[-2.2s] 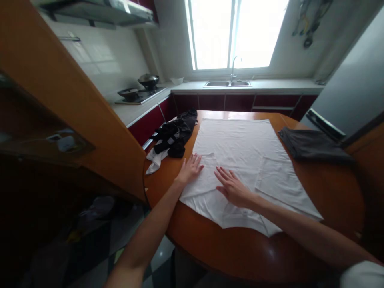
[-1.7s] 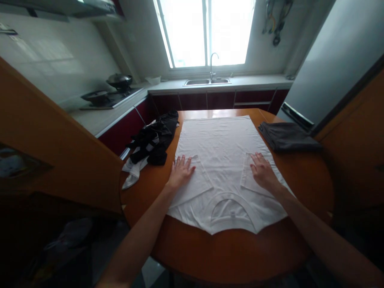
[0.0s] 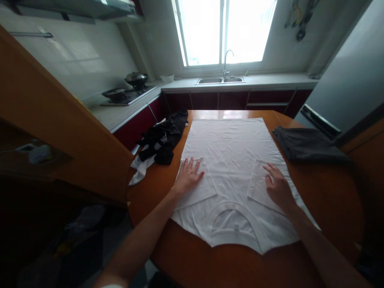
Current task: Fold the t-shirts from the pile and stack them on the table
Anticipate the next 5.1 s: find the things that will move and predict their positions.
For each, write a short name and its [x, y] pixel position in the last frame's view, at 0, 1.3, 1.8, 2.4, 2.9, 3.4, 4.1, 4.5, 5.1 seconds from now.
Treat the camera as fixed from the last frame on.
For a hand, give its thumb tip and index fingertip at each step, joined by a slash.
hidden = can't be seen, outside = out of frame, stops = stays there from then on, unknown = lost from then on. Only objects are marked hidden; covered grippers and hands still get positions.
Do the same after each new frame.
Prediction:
right hand: [267, 176]/[261, 166] [258, 180]/[259, 170] [259, 177]/[258, 168] [260, 177]/[257, 167] [249, 184]/[250, 171] [251, 183]/[252, 172] [252, 187]/[251, 173] [254, 185]/[252, 171] [253, 184]/[251, 173]

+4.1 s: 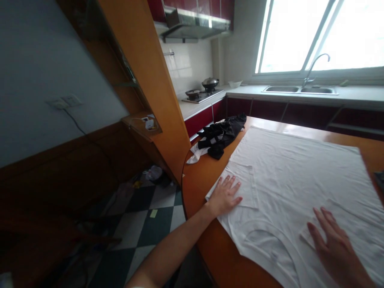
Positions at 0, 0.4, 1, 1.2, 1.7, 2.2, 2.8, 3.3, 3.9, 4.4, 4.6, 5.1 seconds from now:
white t-shirt: [291, 196] [291, 196] [291, 196] [291, 196] [291, 196] [289, 197] [291, 197] [290, 196] [288, 210] [286, 224] [289, 210] [286, 203]
left hand: [242, 198]/[241, 182] [242, 196]/[237, 180] [240, 196]/[238, 180] [239, 193]/[237, 178] [238, 217]/[245, 211] [231, 232]/[233, 231] [216, 202]/[232, 209] [212, 199]/[219, 202] [205, 208]/[211, 213] [201, 213]/[206, 214] [209, 198]/[212, 198] [215, 190]/[214, 187]
right hand: [310, 224]/[312, 206] [315, 222]/[316, 206] [313, 221]/[313, 208] [314, 220]/[315, 208] [333, 230]/[327, 218] outside outside outside outside outside outside outside

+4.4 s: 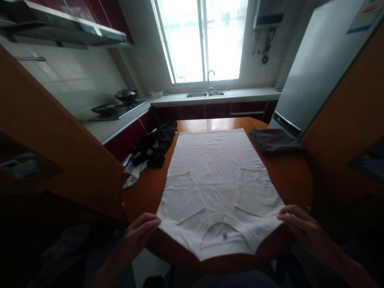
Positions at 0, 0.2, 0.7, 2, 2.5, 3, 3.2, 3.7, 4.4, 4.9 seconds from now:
white t-shirt: [217, 184] [216, 174] [216, 172] [215, 158] [214, 158] [214, 159] [213, 159] [215, 157] stops
left hand: [155, 227]/[162, 223] [159, 207]/[163, 206] [164, 196]/[164, 196] [172, 156]/[170, 156] [174, 155]/[173, 156] [188, 151]/[187, 154] [191, 152]/[190, 154] [209, 162]/[208, 155] unknown
right hand: [285, 222]/[278, 220] [277, 198]/[272, 198] [272, 188]/[272, 190] [254, 148]/[255, 149] [252, 149]/[252, 151] [234, 148]/[235, 149] [229, 149]/[230, 151] [218, 157]/[219, 151] [237, 158]/[238, 153] [232, 161]/[234, 153]

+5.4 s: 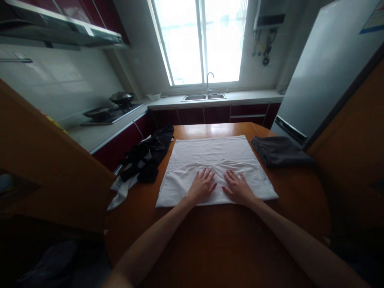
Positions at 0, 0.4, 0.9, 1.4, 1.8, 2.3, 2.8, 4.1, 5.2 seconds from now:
white t-shirt: [216, 170] [216, 170] [216, 170] [216, 170] [216, 170] [216, 170] [215, 174] [218, 219] [216, 194]
left hand: [217, 185]/[217, 174] [221, 190]/[222, 178] [204, 176]/[203, 167] [182, 176]/[180, 169] [178, 182]/[177, 174] [175, 204]/[179, 190] [158, 207]/[171, 202] [112, 260]/[122, 246] [168, 173]/[168, 171]
right hand: [224, 187]/[224, 174] [225, 187]/[224, 174] [237, 177]/[239, 166] [246, 174]/[249, 166] [249, 174]/[252, 166] [254, 193]/[252, 180] [273, 199]/[262, 196] unknown

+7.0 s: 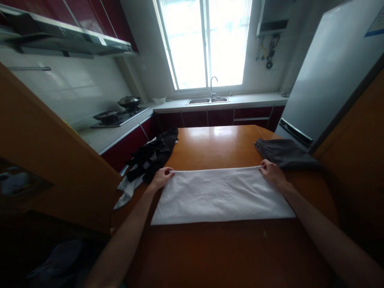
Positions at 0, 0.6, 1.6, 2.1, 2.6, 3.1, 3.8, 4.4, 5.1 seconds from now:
left hand: [175, 172]/[174, 170] [214, 182]/[211, 171] [215, 189]/[214, 177] [209, 184]/[206, 173] [208, 184]/[206, 173] [197, 177]/[194, 169] [186, 173]/[183, 167] [205, 181]/[204, 172] [197, 176]/[194, 167]
right hand: [261, 167]/[260, 166] [223, 181]/[224, 170] [222, 194]/[222, 181] [229, 181]/[232, 171] [245, 173]/[249, 165] [247, 171]/[250, 164] [252, 170]/[255, 163] [243, 174]/[245, 165] [242, 173]/[243, 163]

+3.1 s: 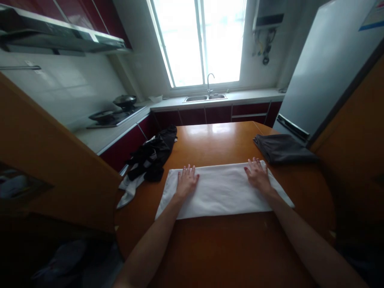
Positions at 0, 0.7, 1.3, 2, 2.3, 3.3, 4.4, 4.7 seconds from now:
white t-shirt: [221, 190] [221, 190] [221, 190] [221, 190] [221, 190] [222, 190] [242, 187] [244, 189]
left hand: [198, 174]/[194, 167] [187, 170]/[183, 165] [206, 178]/[204, 169] [197, 173]/[195, 165] unknown
right hand: [247, 167]/[250, 160] [252, 165]/[255, 159] [242, 170]/[245, 162] [241, 169]/[242, 159] [242, 168]/[243, 159] [237, 171]/[234, 167] [216, 189]/[218, 187] [216, 182]/[220, 180]

